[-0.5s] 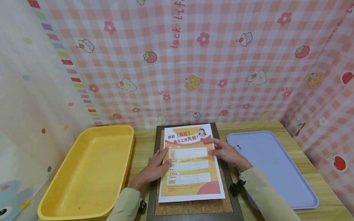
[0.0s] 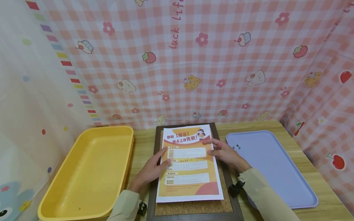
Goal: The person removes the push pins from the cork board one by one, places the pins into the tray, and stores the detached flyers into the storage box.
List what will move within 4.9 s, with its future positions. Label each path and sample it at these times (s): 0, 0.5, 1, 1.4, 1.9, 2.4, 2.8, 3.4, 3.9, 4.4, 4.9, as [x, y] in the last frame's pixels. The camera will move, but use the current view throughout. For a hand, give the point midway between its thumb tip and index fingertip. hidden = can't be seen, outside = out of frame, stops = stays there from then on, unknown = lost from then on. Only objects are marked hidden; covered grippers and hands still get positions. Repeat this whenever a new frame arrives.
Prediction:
orange and white printed flyer: [189, 161] [186, 161] [182, 160] [171, 158] [154, 156] [140, 154] [126, 154] [108, 157] [99, 160] [94, 162] [94, 164]
left hand: [168, 151] [165, 150] [159, 148] [152, 151] [136, 148] [121, 146] [110, 146] [93, 149] [86, 150] [81, 152] [80, 153]
right hand: [203, 145] [201, 144] [197, 144] [189, 143] [175, 142] [161, 141] [149, 140] [133, 142] [125, 145] [120, 148] [120, 151]

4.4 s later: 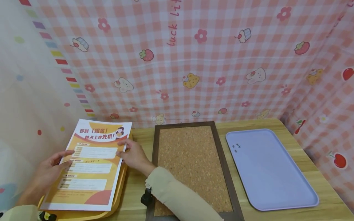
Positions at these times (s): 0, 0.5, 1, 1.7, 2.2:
orange and white printed flyer: [92, 163] [92, 164] [90, 166] [90, 168] [90, 170]

